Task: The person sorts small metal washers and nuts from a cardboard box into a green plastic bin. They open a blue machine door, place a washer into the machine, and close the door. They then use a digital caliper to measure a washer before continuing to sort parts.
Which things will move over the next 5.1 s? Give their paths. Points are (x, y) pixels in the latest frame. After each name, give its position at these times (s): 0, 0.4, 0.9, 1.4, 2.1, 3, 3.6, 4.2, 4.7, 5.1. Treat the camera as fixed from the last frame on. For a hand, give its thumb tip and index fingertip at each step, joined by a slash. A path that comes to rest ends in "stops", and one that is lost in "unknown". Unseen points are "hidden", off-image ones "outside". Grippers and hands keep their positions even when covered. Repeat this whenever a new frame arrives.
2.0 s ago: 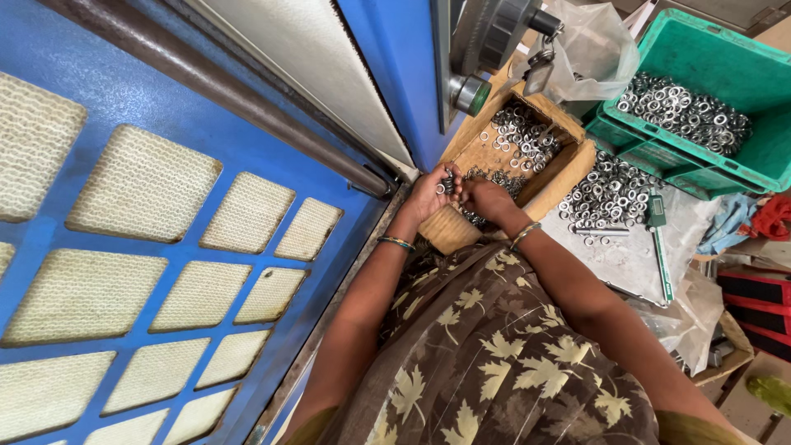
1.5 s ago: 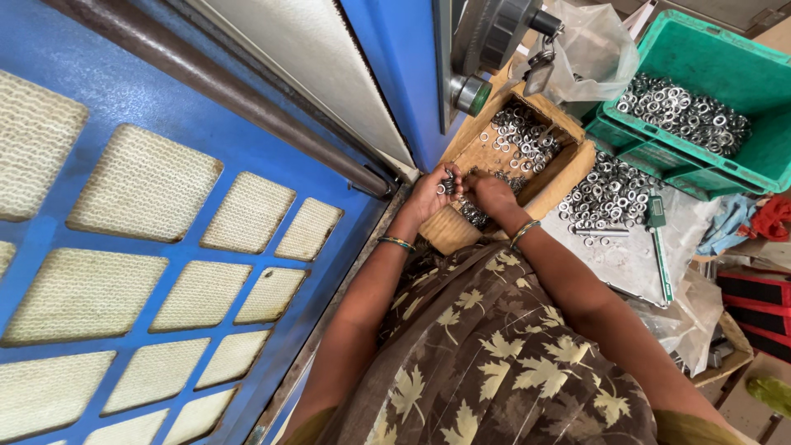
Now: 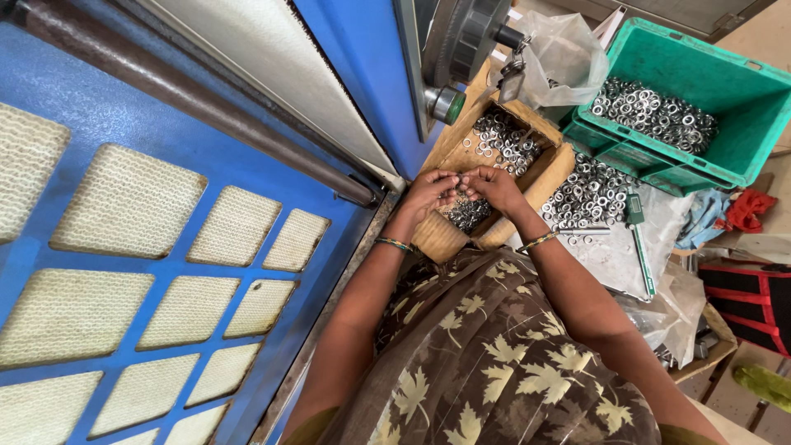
small thin metal washer: (461, 179) (463, 179) (493, 157) (491, 175) hidden hidden hidden hidden hidden hidden
left hand: (454, 179)/(455, 178) (456, 181)/(456, 180) (450, 174)/(454, 176) (446, 175)/(449, 178) (447, 180)/(452, 181) (449, 174)/(452, 176) (451, 177)/(453, 175) (453, 179)/(457, 177) (453, 178)/(457, 177) (440, 167)/(446, 167)
right hand: (468, 179)/(463, 180) (469, 177)/(464, 179) (496, 155)/(501, 170) (494, 172)/(489, 184) outside/(589, 8) (461, 182)/(462, 172) (463, 180)/(465, 168) (466, 179)/(465, 173) (466, 179)/(464, 171) (451, 188)/(452, 181)

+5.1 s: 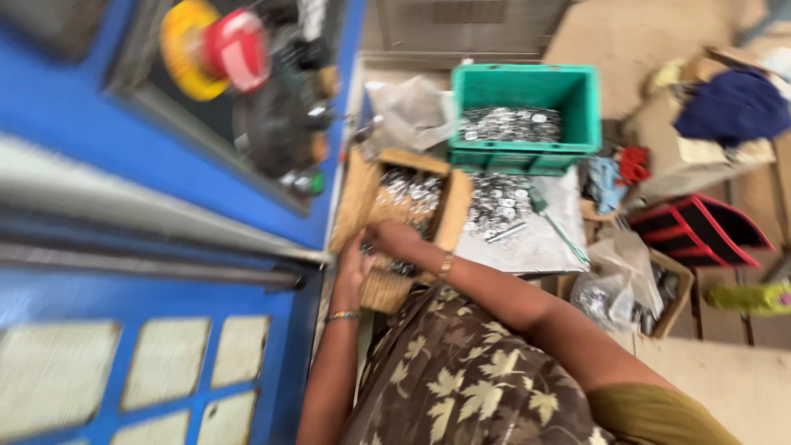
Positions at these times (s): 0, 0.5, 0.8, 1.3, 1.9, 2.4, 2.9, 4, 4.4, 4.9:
handful of metal washers: (368, 248) (369, 246) (370, 244) (410, 236) (479, 199) hidden hidden hidden hidden hidden
thick shiny metal washer: hidden hidden hidden hidden hidden hidden (389, 234) (365, 207) (374, 202) (400, 205)
left hand: (361, 229)/(367, 227) (361, 229)/(370, 227) (359, 229)/(367, 226) (399, 220)/(408, 220) (388, 248)/(383, 244) (382, 271)/(374, 266) (388, 257)/(386, 260) (367, 215)/(371, 198) (373, 212)/(377, 197) (392, 215)/(399, 207)
right hand: (374, 245)/(373, 237) (372, 239)/(374, 238) (384, 242)/(382, 248) (408, 215)/(396, 219) (478, 182)/(475, 186) (470, 173)/(464, 174) (384, 232)/(376, 230) (377, 221)/(369, 205) (381, 218)/(371, 197) (406, 221)/(396, 195)

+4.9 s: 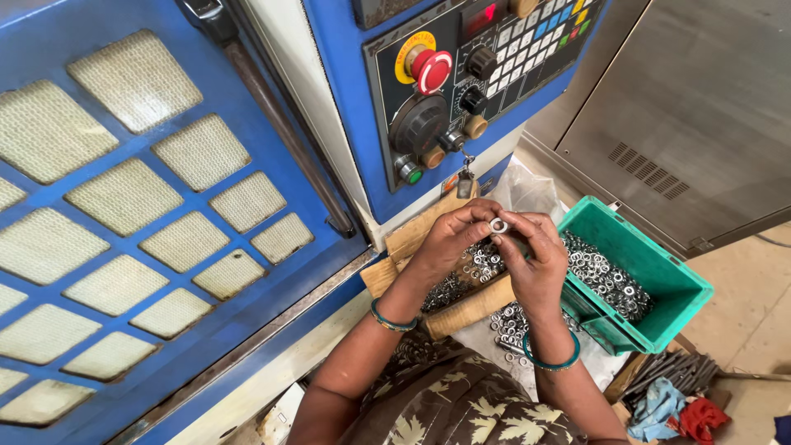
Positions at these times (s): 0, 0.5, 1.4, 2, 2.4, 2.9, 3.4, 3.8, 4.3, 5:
thick shiny metal washer: (498, 225) (506, 233) (508, 230) (488, 216) (480, 218) (483, 233) (500, 242) (501, 245) (484, 243) (476, 241)
left hand: (487, 228)/(495, 228) (501, 244)/(500, 238) (496, 229)/(481, 231) (322, 154)/(284, 140) (319, 144)/(287, 134) (322, 143)/(294, 132) (321, 147)/(296, 137) (318, 147)/(292, 137) (319, 148)/(294, 137) (323, 151)/(296, 144)
right hand: (493, 238)/(504, 213) (503, 246)/(513, 226) (520, 233)/(509, 227) (499, 221)/(496, 218) (477, 235)/(487, 212) (473, 244)/(493, 227) (507, 253)/(499, 232) (513, 252)/(495, 238) (480, 255)/(488, 232) (475, 252)/(487, 233)

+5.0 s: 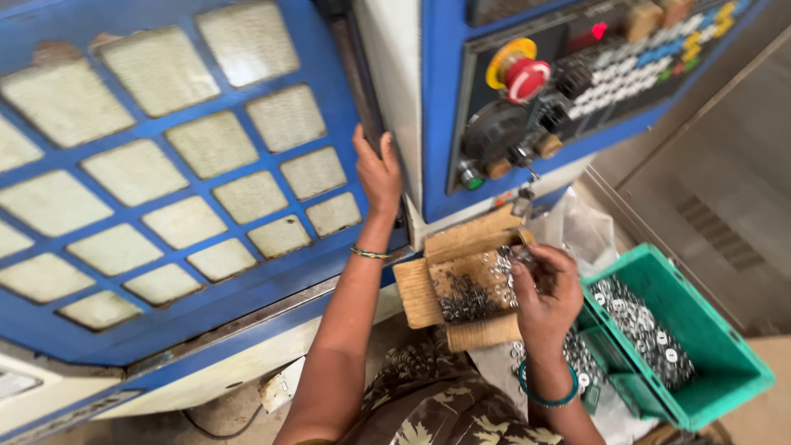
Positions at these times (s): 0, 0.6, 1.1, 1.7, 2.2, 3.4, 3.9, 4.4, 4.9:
blue sliding machine door: (167, 193) (167, 193) (167, 193) (167, 193) (167, 193) outside outside outside outside
thick shiny metal washer: (519, 253) (508, 242) (476, 240) (459, 252) (431, 274) (276, 290) (232, 250) (190, 215) (186, 212)
left hand: (387, 135)/(363, 123) (385, 138)/(361, 125) (382, 140)/(360, 127) (390, 143)/(366, 128) (390, 150)/(378, 143) (131, 248)/(135, 243) (3, 296)/outside outside outside
right hand: (515, 264)/(532, 248) (514, 248)/(507, 236) (483, 246)/(478, 235) (462, 260)/(463, 256) (432, 282)/(434, 276) (283, 294)/(283, 292) (237, 253)/(239, 250) (189, 212)/(191, 214) (186, 210)/(191, 209)

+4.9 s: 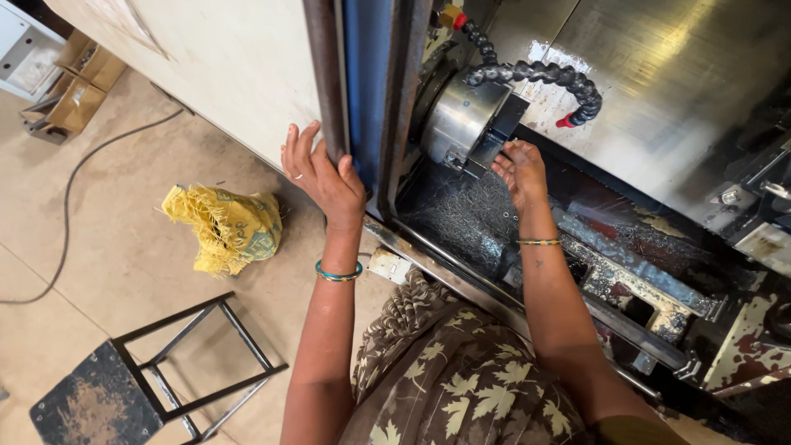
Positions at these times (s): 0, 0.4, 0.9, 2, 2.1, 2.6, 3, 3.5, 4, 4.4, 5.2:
blue sliding machine door: (356, 105) (356, 105) (356, 105) (356, 105) (356, 105) (356, 105) (356, 105) (356, 105) (356, 105) (356, 105) (341, 109)
right hand: (510, 144)/(513, 145) (520, 151)/(517, 150) (511, 152)/(507, 151) (505, 149)/(506, 148) (504, 149)/(507, 148) (506, 147)/(505, 146) (503, 161)/(510, 142) (495, 176)/(507, 144) stops

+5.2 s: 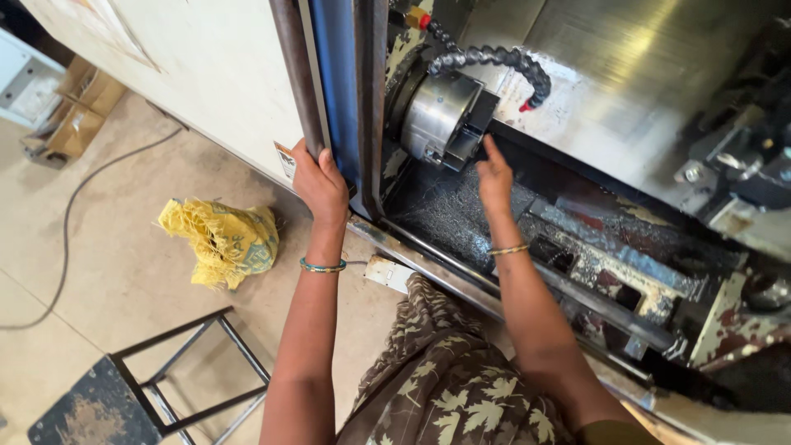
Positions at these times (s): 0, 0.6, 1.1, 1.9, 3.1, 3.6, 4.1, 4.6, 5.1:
blue sliding machine door: (328, 105) (327, 109) (403, 77) (535, 161) (676, 237) stops
left hand: (325, 148)/(314, 138) (338, 138)/(331, 136) (479, 203)/(477, 192) (717, 311)/(701, 297) (685, 415)/(692, 370) outside outside outside outside
right hand: (481, 164)/(495, 136) (509, 207)/(518, 191) (614, 303)/(683, 299) outside outside outside outside outside outside

